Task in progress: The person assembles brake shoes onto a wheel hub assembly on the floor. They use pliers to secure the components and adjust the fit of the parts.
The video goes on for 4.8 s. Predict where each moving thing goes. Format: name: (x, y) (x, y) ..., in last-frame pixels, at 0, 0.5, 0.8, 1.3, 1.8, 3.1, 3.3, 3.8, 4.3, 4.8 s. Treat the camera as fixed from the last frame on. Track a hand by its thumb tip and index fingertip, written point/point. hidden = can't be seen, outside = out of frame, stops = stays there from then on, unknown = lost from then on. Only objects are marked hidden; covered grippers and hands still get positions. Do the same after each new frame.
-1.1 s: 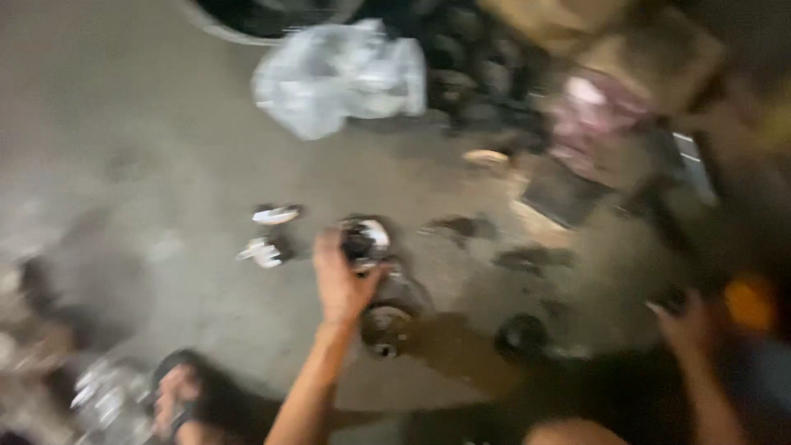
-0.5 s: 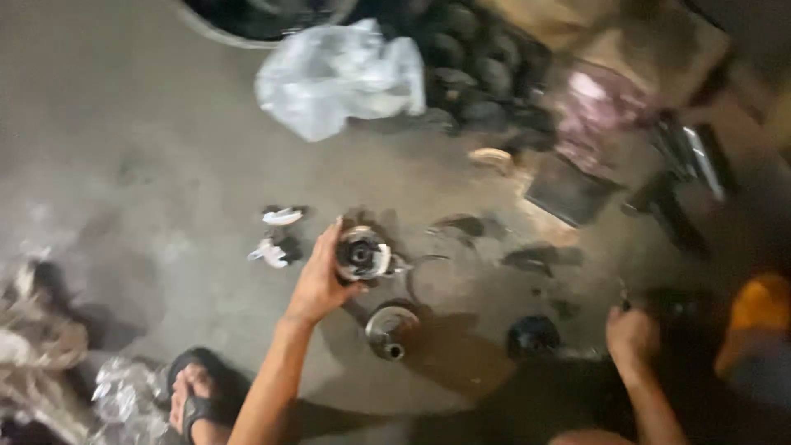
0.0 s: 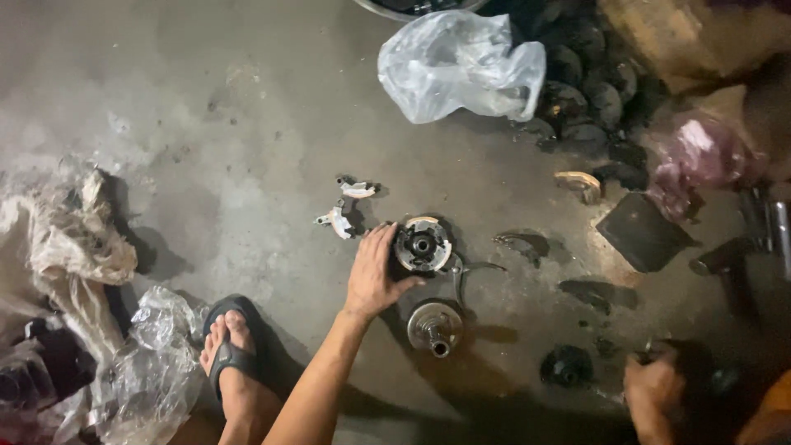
round metal hub assembly with brake shoes: (423, 246) (420, 246) (412, 244) (414, 244) (407, 244) (412, 241) (413, 240) (423, 240) (431, 244) (429, 246)
small dark metal hand tool: (646, 355) hidden hidden hidden hidden hidden hidden (434, 248) (427, 249) (421, 249)
left hand: (421, 283)/(395, 223) (418, 283)/(391, 220) (420, 278)/(385, 224) (410, 268)/(385, 227) (395, 263)/(380, 228) (393, 255)/(389, 238) (395, 250)/(391, 240) (415, 264)/(383, 235) (422, 264)/(395, 244) (412, 252)/(409, 220)
right hand: (630, 359)/(663, 356) (448, 256)/(434, 248) (425, 257)/(419, 249) (418, 263)/(419, 251) (406, 263)/(405, 255) (393, 252)/(396, 249) (379, 256)/(381, 253) (431, 250)/(435, 243) (438, 251)/(440, 243) (427, 253)/(430, 245)

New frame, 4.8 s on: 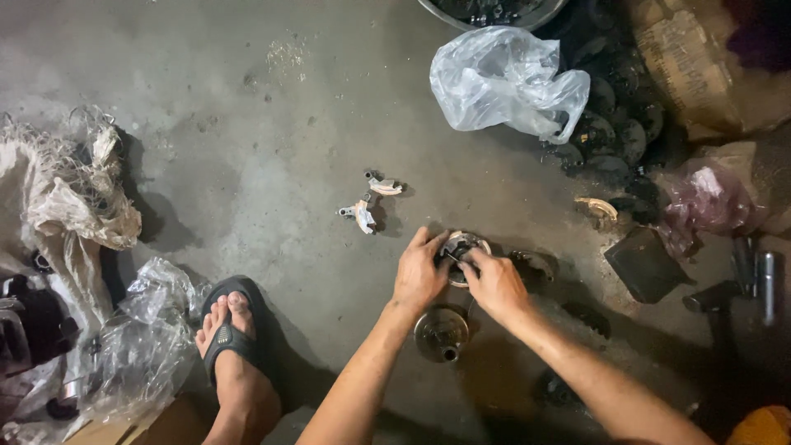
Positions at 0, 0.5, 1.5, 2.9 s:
round metal hub assembly with brake shoes: (465, 257) (462, 263) hidden (482, 275)
left hand: (447, 261)/(449, 229) (445, 262)/(453, 236) (452, 256)/(444, 237) (468, 276)/(470, 250)
right hand: (463, 264)/(465, 257) (462, 274)/(465, 266) (443, 252)/(443, 247) (478, 287)/(484, 283)

